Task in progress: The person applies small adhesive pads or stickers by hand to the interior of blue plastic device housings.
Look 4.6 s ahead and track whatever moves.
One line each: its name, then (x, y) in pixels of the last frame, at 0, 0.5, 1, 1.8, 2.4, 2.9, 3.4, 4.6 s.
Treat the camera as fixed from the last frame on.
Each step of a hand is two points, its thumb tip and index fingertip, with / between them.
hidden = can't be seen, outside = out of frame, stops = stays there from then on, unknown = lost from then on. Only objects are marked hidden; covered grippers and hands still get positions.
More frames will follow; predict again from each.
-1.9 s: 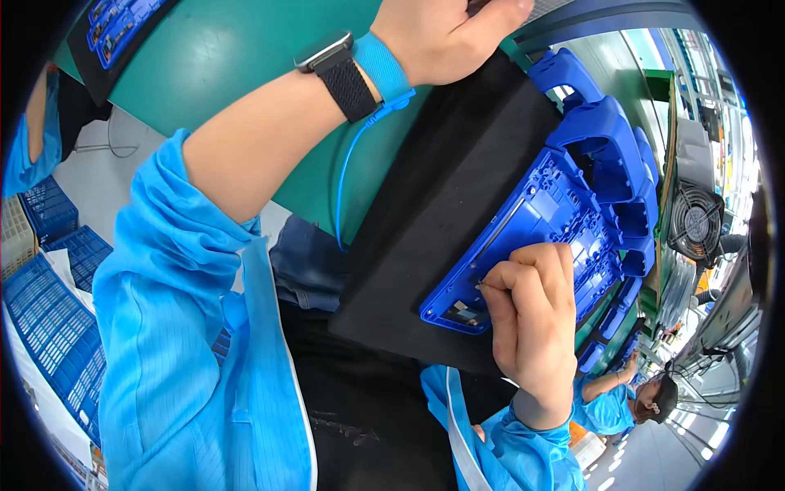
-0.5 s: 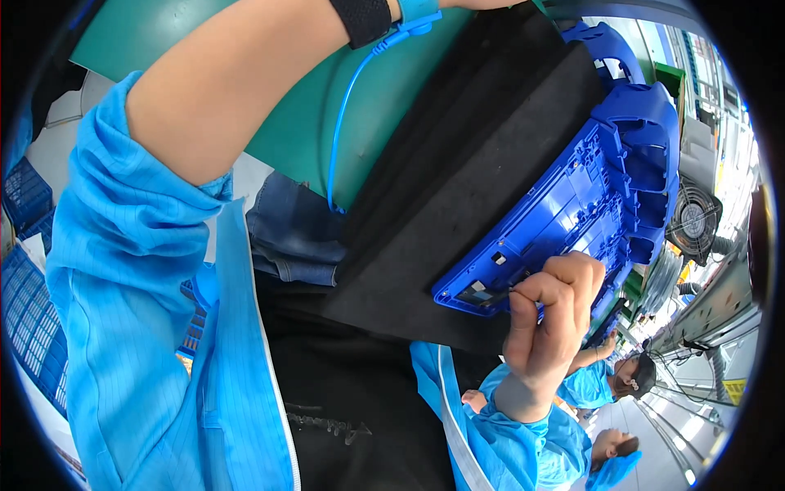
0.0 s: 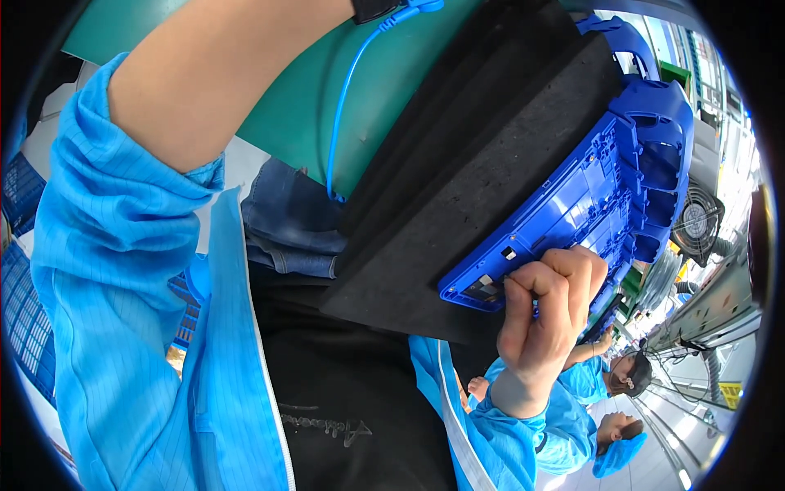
stack of silver adhesive pad sheets: hidden outside (595, 324) (576, 241) (510, 220) (518, 230) (528, 251) (557, 315)
right hand: (505, 280)/(520, 276) (530, 284)/(557, 280) (600, 320)/(631, 330) (557, 275)/(562, 281) unknown

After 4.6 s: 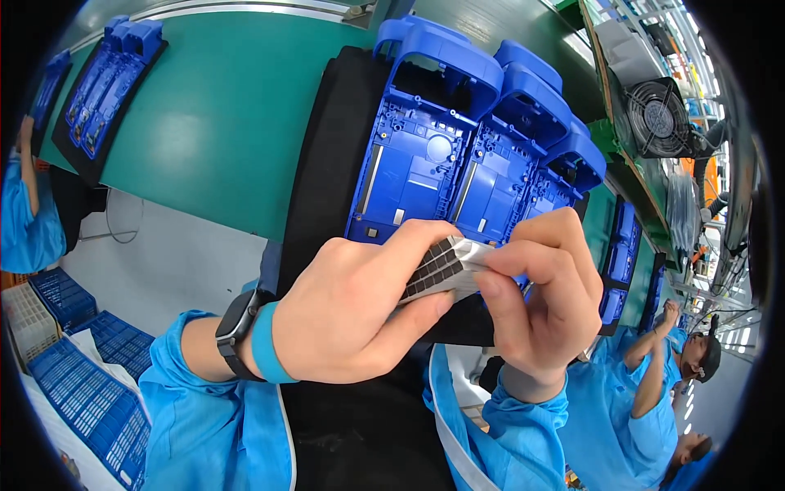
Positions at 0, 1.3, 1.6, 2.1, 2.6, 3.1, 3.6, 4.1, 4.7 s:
stack of silver adhesive pad sheets: (444, 268) (374, 279) (377, 278) (392, 284) (418, 304) (406, 291) (335, 276) (281, 261) (434, 383)
black foam tray: (423, 215) (423, 215) (423, 215) (423, 215) (423, 215) (423, 215) (451, 214) (427, 229) (544, 273)
blue plastic housing: (415, 153) (415, 153) (415, 153) (415, 153) (415, 153) (415, 153) (415, 153) (402, 151) (520, 261)
blue plastic housing: (494, 178) (494, 178) (494, 178) (494, 178) (494, 178) (494, 178) (494, 178) (478, 175) (544, 231)
blue plastic housing: (554, 190) (554, 190) (554, 190) (554, 190) (554, 190) (554, 190) (554, 190) (545, 218) (589, 236)
left hand: (442, 301)/(454, 242) (356, 303)/(362, 231) (355, 302)/(360, 228) (371, 314)/(378, 240) (411, 347)/(407, 265) (381, 325)/(379, 245) (319, 286)/(305, 187) (245, 239)/(254, 172) (425, 387)/(440, 341)
right hand: (473, 274)/(497, 259) (526, 273)/(527, 269) (523, 275)/(524, 268) (535, 285)/(542, 282) (527, 291)/(531, 287) (531, 287)/(538, 278) (562, 274)/(562, 254) (544, 289)/(538, 282) (598, 285)/(599, 278)

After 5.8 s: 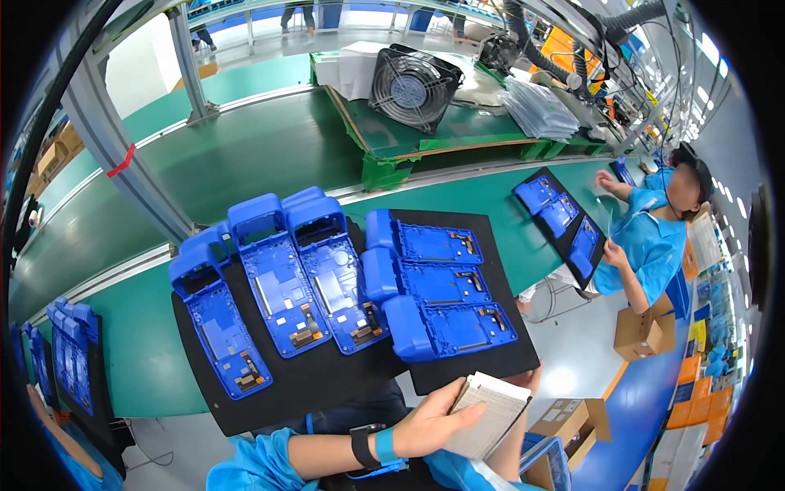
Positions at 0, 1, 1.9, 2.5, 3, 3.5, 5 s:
stack of silver adhesive pad sheets: (487, 415) (243, 405) (261, 392) (238, 386) (212, 370) (207, 359) (241, 355)
black foam tray: (451, 295) (502, 235) (495, 231) stops
blue plastic housing: (448, 329) (525, 268) (520, 274) stops
blue plastic housing: (427, 282) (452, 268) (452, 268) (502, 239) stops
blue plastic housing: (423, 239) (484, 200) (476, 200) stops
blue plastic housing: (276, 276) (276, 276) (276, 276) (276, 276) (274, 286) (265, 306) (265, 306)
blue plastic housing: (334, 270) (334, 270) (334, 270) (334, 270) (334, 270) (332, 279) (305, 294)
left hand: (479, 407)/(487, 389) (225, 407)/(223, 381) (248, 400)/(244, 375) (227, 390)/(228, 363) (197, 371)/(178, 327) (181, 352)/(183, 317) (235, 353)/(235, 335)
right hand: (544, 359)/(524, 349) (554, 254)/(566, 253) (415, 312)/(424, 277) (486, 243)/(494, 223) (263, 237)/(249, 202) (321, 229)/(318, 192) (332, 325)/(324, 318)

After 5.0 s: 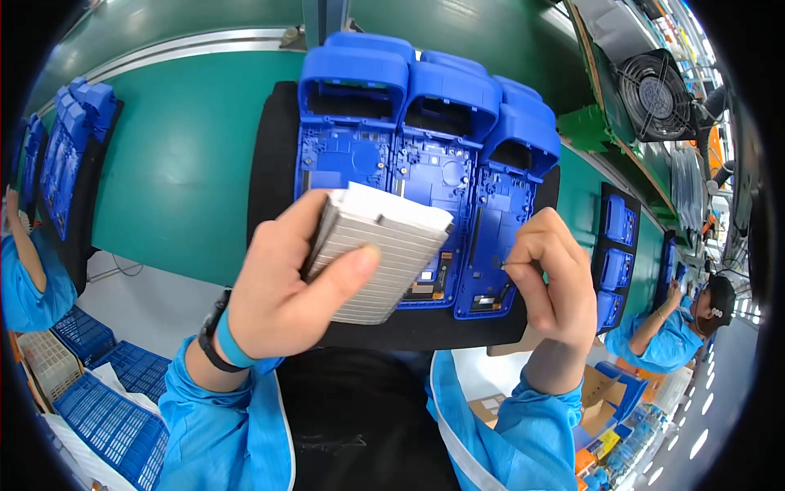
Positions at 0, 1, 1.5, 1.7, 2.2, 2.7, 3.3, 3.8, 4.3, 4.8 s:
stack of silver adhesive pad sheets: (374, 254) (364, 240) (365, 239) (367, 237) (374, 255) (400, 296) (371, 271) (280, 269) (277, 263) (269, 263)
left hand: (373, 252)/(370, 212) (360, 252)/(354, 191) (360, 256)/(348, 182) (358, 258)/(344, 178) (361, 283)/(351, 209) (401, 324)/(397, 273) (362, 296)/(352, 238) (262, 282)/(258, 225) (261, 282)/(248, 205) (265, 304)/(250, 208)
right hand: (506, 272)/(516, 265) (494, 276)/(497, 268) (507, 286)/(511, 282) (505, 286)/(509, 282) (505, 288)/(509, 280) (437, 297)/(449, 287) (438, 316)/(450, 320) (440, 253)/(434, 250) (433, 257)/(427, 247) (456, 262)/(457, 254)

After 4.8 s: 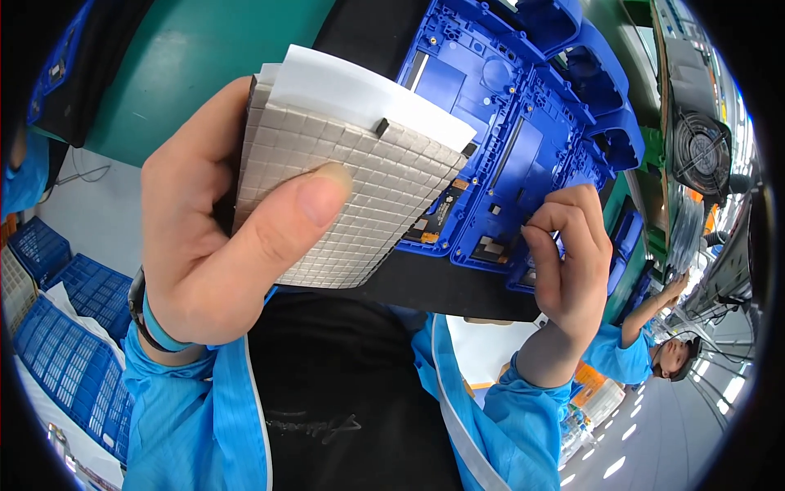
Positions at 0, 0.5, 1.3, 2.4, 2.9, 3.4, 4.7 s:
stack of silver adhesive pad sheets: (350, 169) (363, 175) (416, 229) (229, 142) (232, 139) (230, 141) (226, 145)
left hand: (334, 244)/(326, 74) (357, 226)/(332, 74) (413, 256)/(406, 171) (195, 141)/(221, 63) (196, 149)/(235, 66) (198, 150)/(233, 66) (191, 161)/(226, 64)
right hand: (521, 227)/(534, 221) (516, 232)/(524, 231) (503, 223)/(524, 212) (440, 166)/(438, 163) (442, 165)/(439, 164) (443, 166)/(439, 165) (461, 202)/(453, 193)

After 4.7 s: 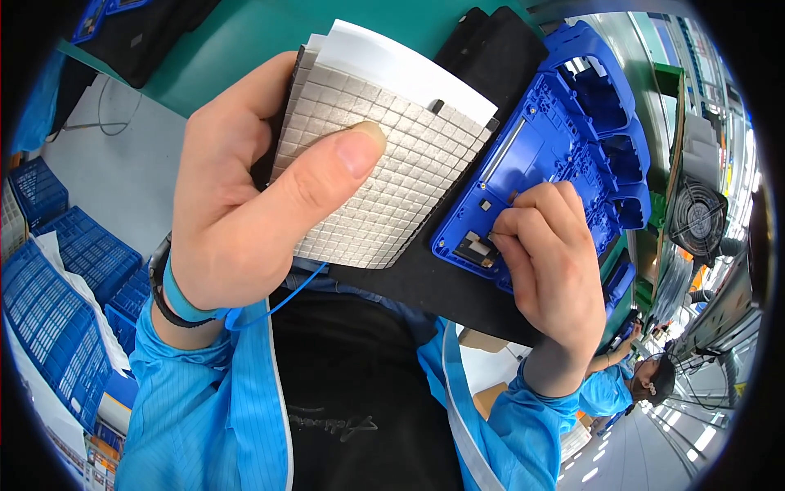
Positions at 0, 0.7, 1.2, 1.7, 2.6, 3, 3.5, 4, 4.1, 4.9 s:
stack of silver adhesive pad sheets: (378, 147) (379, 147) (380, 143) (382, 140) (387, 193) (399, 188) (484, 292) (527, 343) (522, 355) (526, 299)
black foam tray: (435, 245) (435, 245) (435, 245) (435, 245) (435, 245) (516, 216) (554, 270) (575, 323) (569, 314) (606, 310)
blue plastic housing: (527, 160) (527, 160) (527, 160) (527, 160) (527, 160) (531, 136) (570, 246) (577, 314) (569, 309) (591, 348)
blue plastic housing: (591, 184) (591, 184) (591, 184) (591, 184) (591, 184) (591, 215) (593, 282) (598, 320) (591, 314) (608, 319)
blue plastic housing: (618, 221) (618, 221) (618, 221) (618, 221) (618, 221) (600, 257) (595, 302) (610, 320) (606, 316) (626, 289)
right hand: (508, 237)/(507, 230) (501, 210)/(505, 206) (508, 206)/(509, 201) (506, 207)/(505, 201) (593, 269)/(610, 264) (567, 282)/(582, 276) (573, 317)/(581, 307) (529, 341)/(550, 335) (521, 336)/(536, 331) (589, 333)/(598, 329)

